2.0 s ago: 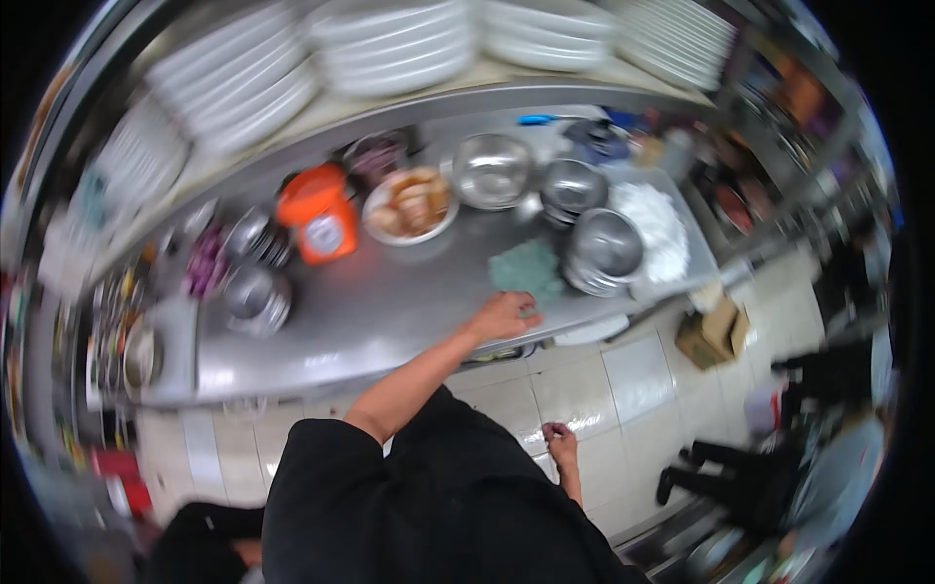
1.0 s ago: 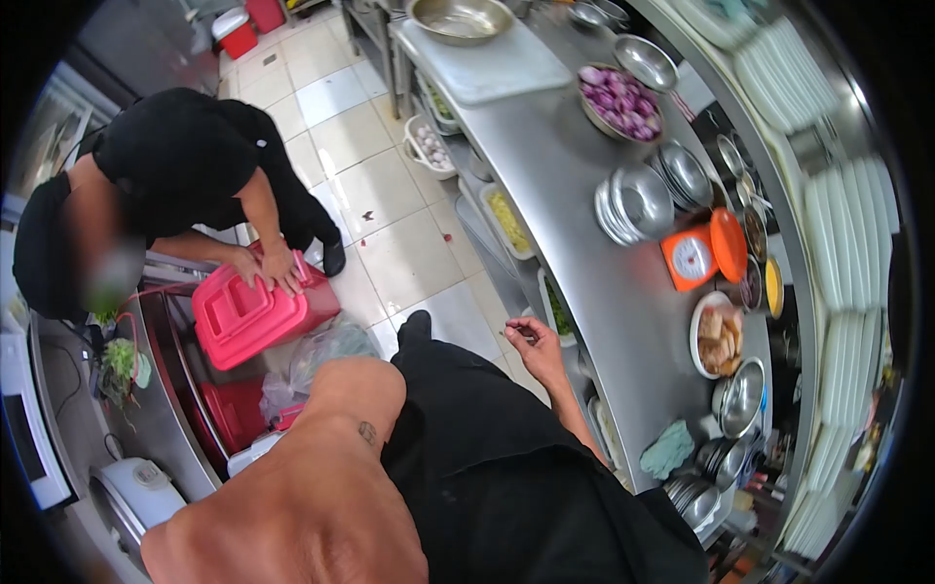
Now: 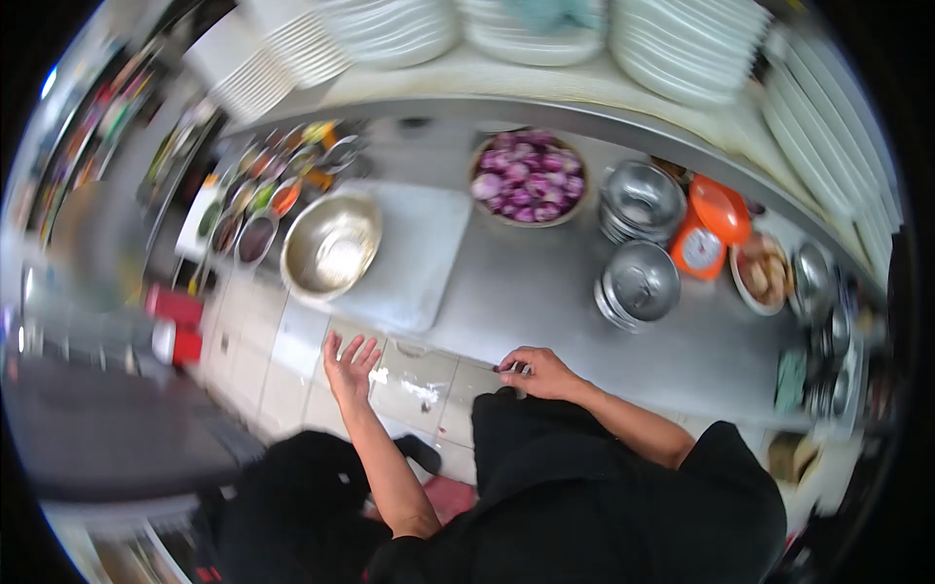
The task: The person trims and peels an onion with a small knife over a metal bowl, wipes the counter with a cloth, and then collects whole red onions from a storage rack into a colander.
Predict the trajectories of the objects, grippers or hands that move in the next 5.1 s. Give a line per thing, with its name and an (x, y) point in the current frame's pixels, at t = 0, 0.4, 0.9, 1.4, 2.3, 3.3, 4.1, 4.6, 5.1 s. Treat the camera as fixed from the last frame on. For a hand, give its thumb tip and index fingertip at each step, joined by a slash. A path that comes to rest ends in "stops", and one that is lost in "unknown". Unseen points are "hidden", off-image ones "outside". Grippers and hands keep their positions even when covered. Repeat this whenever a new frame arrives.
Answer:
brass-tinted metal colander: (332, 244) (335, 238) (502, 293) (520, 316) (502, 248) stops
metal bowl full of peeled onions: (529, 178) (529, 178) (529, 178) (529, 178) (523, 194) (206, 312) (214, 366) (232, 347) (251, 328)
left hand: (330, 333)/(341, 337) (339, 276)/(348, 271) (465, 339)/(466, 336) (458, 325)/(451, 336) (496, 222)/(495, 219) (237, 354)/(236, 352) (247, 391)/(245, 392) (258, 366)/(257, 368) (272, 345)/(270, 345)
right hand: (506, 377)/(506, 367) (603, 398)/(605, 394) (654, 446)/(655, 442) (618, 405)/(617, 398) (566, 330)/(563, 322) (317, 318)/(319, 313) (293, 302)/(298, 275) (311, 285)/(319, 266) (333, 271)/(348, 253)

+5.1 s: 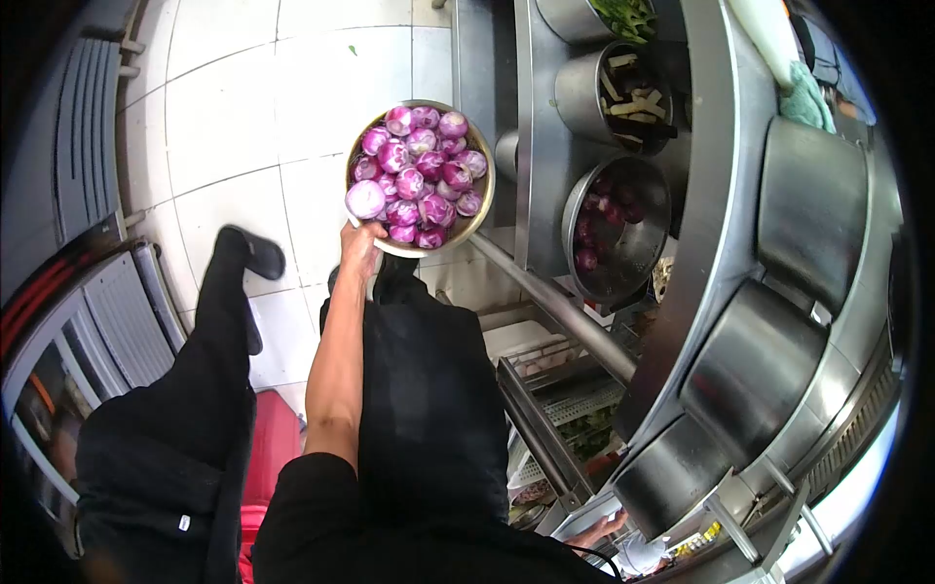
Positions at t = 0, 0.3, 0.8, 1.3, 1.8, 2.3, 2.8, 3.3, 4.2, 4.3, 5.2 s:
metal bowl full of peeled onions: (419, 178) (430, 172) (470, 166) (485, 164) (567, 137) (567, 137) hidden hidden hidden hidden hidden
silver steel colander: (617, 231) (617, 231) (617, 231) (617, 231) (597, 209) (568, 180) (531, 192) outside outside outside outside
batch of partly peeled red onions: (600, 223) (600, 223) (600, 223) (600, 223) (585, 215) (562, 203) (522, 185) outside outside outside outside
left hand: (382, 231)/(378, 215) (392, 218)/(389, 205) (428, 202)/(429, 186) (456, 197)/(456, 184) (568, 212)/(557, 191) (572, 185)/(562, 184) (406, 221)/(398, 206) outside outside outside outside
right hand: (606, 520)/(622, 510) (614, 507)/(628, 500) (620, 509)/(632, 503) (626, 490)/(636, 485) (637, 506)/(647, 492) (656, 507)/(672, 496) (657, 509)/(676, 499) (634, 573)/(648, 562) outside outside outside

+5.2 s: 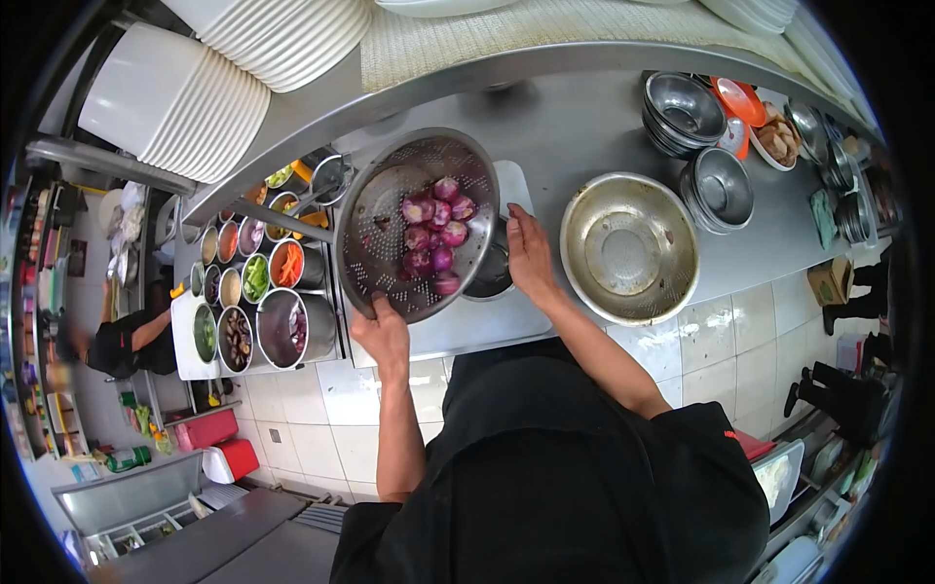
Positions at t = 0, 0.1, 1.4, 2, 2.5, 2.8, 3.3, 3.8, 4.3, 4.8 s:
brass-tinted metal colander: (630, 248) (630, 248) (630, 248) (630, 248) (630, 248) (630, 248) (631, 251) (633, 277) (654, 295) (700, 336)
silver steel colander: (418, 225) (435, 219) (357, 246) (369, 278) (386, 246) (437, 171) (559, 134) (562, 126) stops
small steel bowl: (488, 266) (488, 266) (488, 266) (488, 266) (500, 263) (488, 260) (484, 256) (484, 256) (486, 263) (569, 245)
batch of partly peeled red onions: (435, 234) (448, 222) (480, 252) (480, 252) (498, 256) (491, 260) (485, 255) (485, 255) (486, 261) (570, 245)
single partly peeled red onion: hidden hidden (498, 218) (496, 218) (502, 222) (501, 222) (501, 221) (501, 221) (486, 225) (524, 242)
left hand: (380, 294)/(376, 285) (388, 286)/(378, 273) (343, 312)/(345, 307) (353, 341)/(353, 336) (358, 318)/(360, 312) (386, 221)/(394, 219) (512, 145)/(519, 154) (438, 254)/(445, 256) (457, 282)/(467, 268) (545, 264)/(551, 260)
right hand: (513, 224)/(515, 207) (522, 217)/(515, 199) (495, 229)/(495, 208) (518, 267)/(538, 240) (497, 288)/(511, 264) (504, 285)/(518, 286) (623, 309)/(613, 309) (626, 341)/(619, 336) (644, 361)/(640, 355) (676, 393)/(671, 386)

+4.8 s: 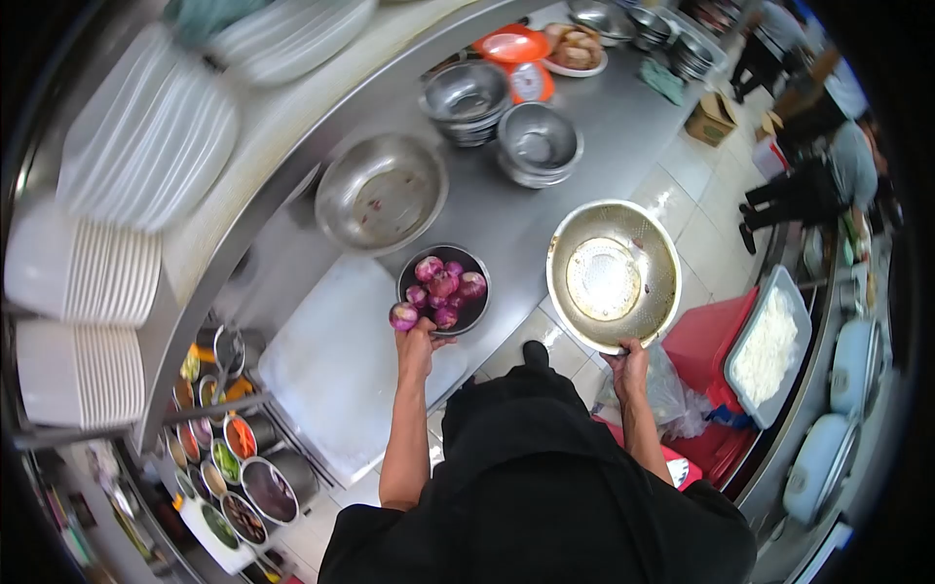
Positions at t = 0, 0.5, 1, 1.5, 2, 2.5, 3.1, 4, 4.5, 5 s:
brass-tinted metal colander: (614, 277) (704, 299) (709, 263) (702, 187) (755, 175) (798, 145) (802, 157) (791, 89) (773, 82) (765, 84)
small steel bowl: (443, 291) (494, 219) (494, 219) (494, 219) hidden hidden hidden hidden hidden hidden
batch of partly peeled red onions: (444, 289) (492, 220) (492, 220) (492, 220) hidden hidden hidden hidden hidden hidden
single partly peeled red onion: (403, 315) (446, 244) (431, 252) (545, 211) hidden hidden hidden hidden hidden hidden
left hand: (432, 322)/(436, 314) (487, 255)/(488, 262) (431, 252)/(411, 253) (533, 207)/(510, 206) unknown
right hand: (625, 340)/(617, 336) (698, 351)/(693, 347) (712, 315)/(706, 312) (717, 231)/(707, 231) (754, 215)/(749, 214) (800, 168)/(796, 166) (802, 169)/(798, 172) (802, 105)/(798, 106) (786, 89)/(784, 94) (773, 77)/(771, 82)

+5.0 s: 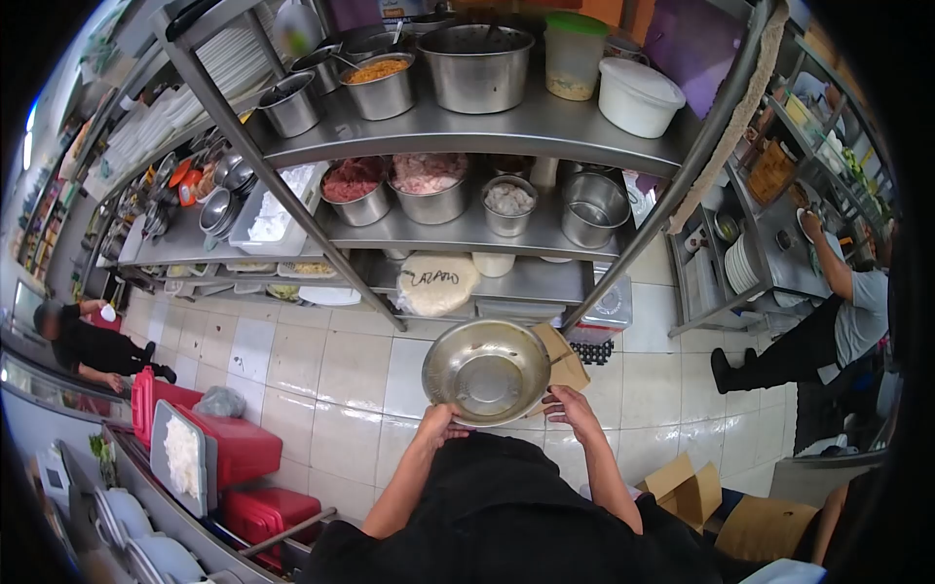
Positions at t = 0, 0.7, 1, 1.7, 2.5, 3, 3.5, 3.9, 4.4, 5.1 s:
brass-tinted metal colander: (486, 372) (563, 370) (656, 407) (776, 394) (846, 411) (860, 403) (862, 379) (870, 357) (871, 319) (868, 271)
left hand: (458, 410)/(463, 411) (526, 392)/(527, 392) (619, 426)/(618, 428) (761, 386)/(758, 386) (841, 392)/(837, 394) (856, 392)/(852, 395) (861, 372)/(857, 373) (868, 353)/(865, 352) (871, 324)/(868, 321) (864, 277)/(862, 275)
right hand: (554, 387)/(548, 392) (604, 443)/(597, 448) (658, 457)/(650, 460) (697, 503)/(691, 507) (804, 432)/(800, 436) (763, 483)/(759, 485) (833, 431)/(830, 434) (817, 460)/(815, 463) (849, 379)/(847, 380) (876, 279)/(876, 276)

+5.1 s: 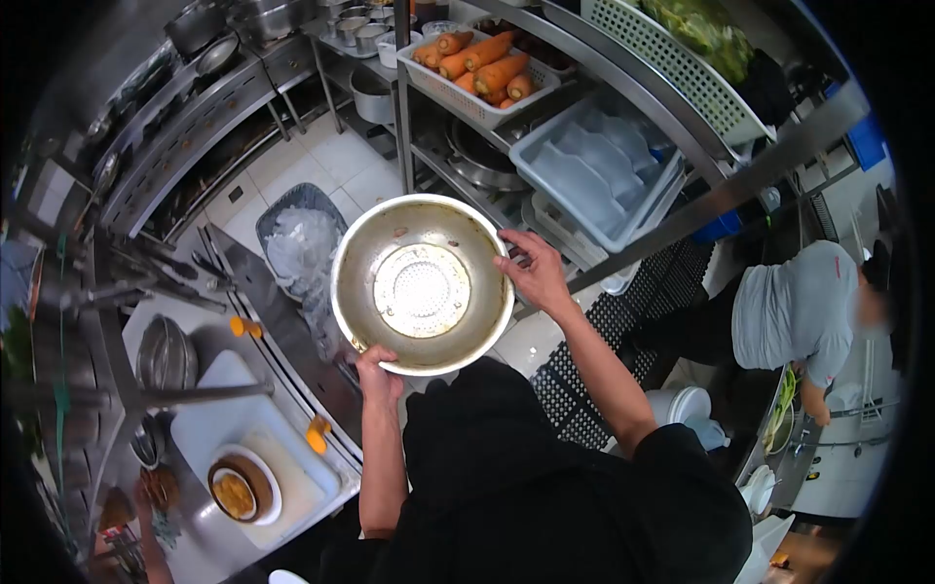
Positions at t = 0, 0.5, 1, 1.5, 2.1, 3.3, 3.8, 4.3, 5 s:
brass-tinted metal colander: (422, 285) (448, 175) (446, 161) stops
handful of three whole red onions: hidden hidden hidden hidden hidden (439, 161) (446, 143) stops
left hand: (386, 352)/(392, 329) (423, 218)/(426, 211) (421, 197)/(421, 199) (412, 190)/(415, 192) (412, 194)/(419, 193) (399, 175)/(410, 177) stops
right hand: (504, 255)/(506, 233) (541, 83)/(541, 77) (543, 66)/(546, 60) (519, 41)/(542, 26) (522, 42)/(535, 37) (498, 46)/(502, 40) (535, 64)/(546, 53) (541, 69)/(542, 54) (542, 69)/(540, 56)

